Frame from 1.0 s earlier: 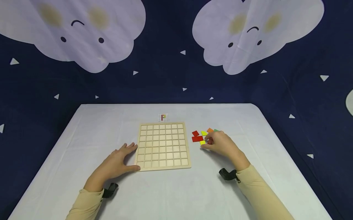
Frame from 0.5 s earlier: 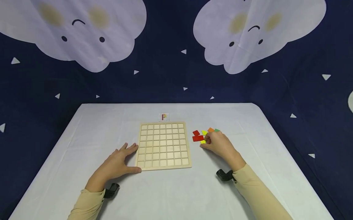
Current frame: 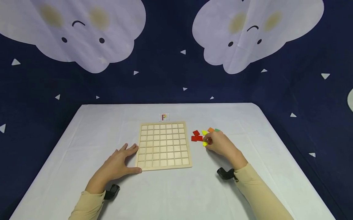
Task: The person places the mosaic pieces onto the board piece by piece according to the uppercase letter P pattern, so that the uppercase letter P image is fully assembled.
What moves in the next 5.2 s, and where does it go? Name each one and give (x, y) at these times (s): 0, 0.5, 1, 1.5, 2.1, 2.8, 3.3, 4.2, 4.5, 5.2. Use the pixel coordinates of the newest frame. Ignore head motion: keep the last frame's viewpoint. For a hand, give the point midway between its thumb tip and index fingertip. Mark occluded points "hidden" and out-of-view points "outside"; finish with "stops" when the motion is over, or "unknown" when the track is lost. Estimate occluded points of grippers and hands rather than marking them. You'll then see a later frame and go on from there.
yellow square tile: (205, 144) (206, 144) (205, 145) (199, 137) (180, 130) (169, 129) stops
right hand: (206, 144) (205, 147) (205, 147) (199, 139) (179, 132) (169, 132) stops

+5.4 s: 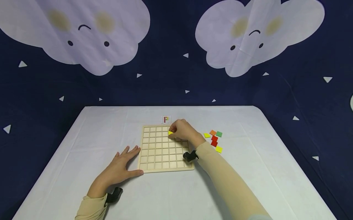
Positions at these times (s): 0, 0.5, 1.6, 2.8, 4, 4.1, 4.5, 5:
right hand: (169, 135) (177, 130) (211, 130) (212, 132) stops

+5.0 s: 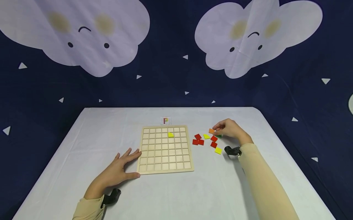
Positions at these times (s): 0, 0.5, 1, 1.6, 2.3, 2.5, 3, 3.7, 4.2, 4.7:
orange square tile: (212, 131) (211, 130) (210, 129) (197, 126) (175, 131) (172, 132) (166, 133) stops
right hand: (214, 132) (214, 132) (212, 131) (200, 128) (178, 132) (174, 133) (168, 134) stops

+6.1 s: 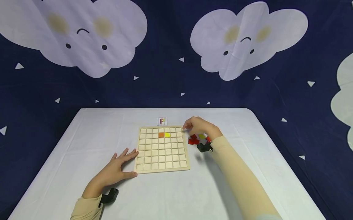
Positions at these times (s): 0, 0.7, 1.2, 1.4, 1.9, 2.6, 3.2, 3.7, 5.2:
red square tile: (193, 137) (193, 137) (192, 135) (192, 134) (191, 134) (191, 133) (188, 130) (179, 129) (156, 135)
right hand: (188, 133) (195, 137) (194, 136) (194, 136) (193, 135) (194, 135) (189, 132) (180, 130) (157, 136)

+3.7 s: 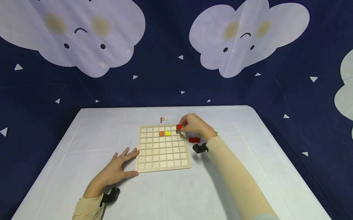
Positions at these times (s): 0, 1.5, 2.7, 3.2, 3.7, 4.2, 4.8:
red square tile: (179, 127) (157, 134) stops
right hand: (181, 129) (158, 135) (157, 135) (158, 134) (157, 135) (161, 130) (176, 121)

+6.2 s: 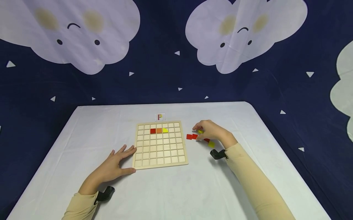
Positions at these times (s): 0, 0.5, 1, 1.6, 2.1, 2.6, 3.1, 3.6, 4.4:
red square tile: (195, 136) (194, 137) (195, 136) (184, 133) (170, 133) (159, 134) (155, 135) stops
right hand: (195, 135) (196, 138) (196, 138) (186, 134) (171, 134) (160, 135) (156, 135) stops

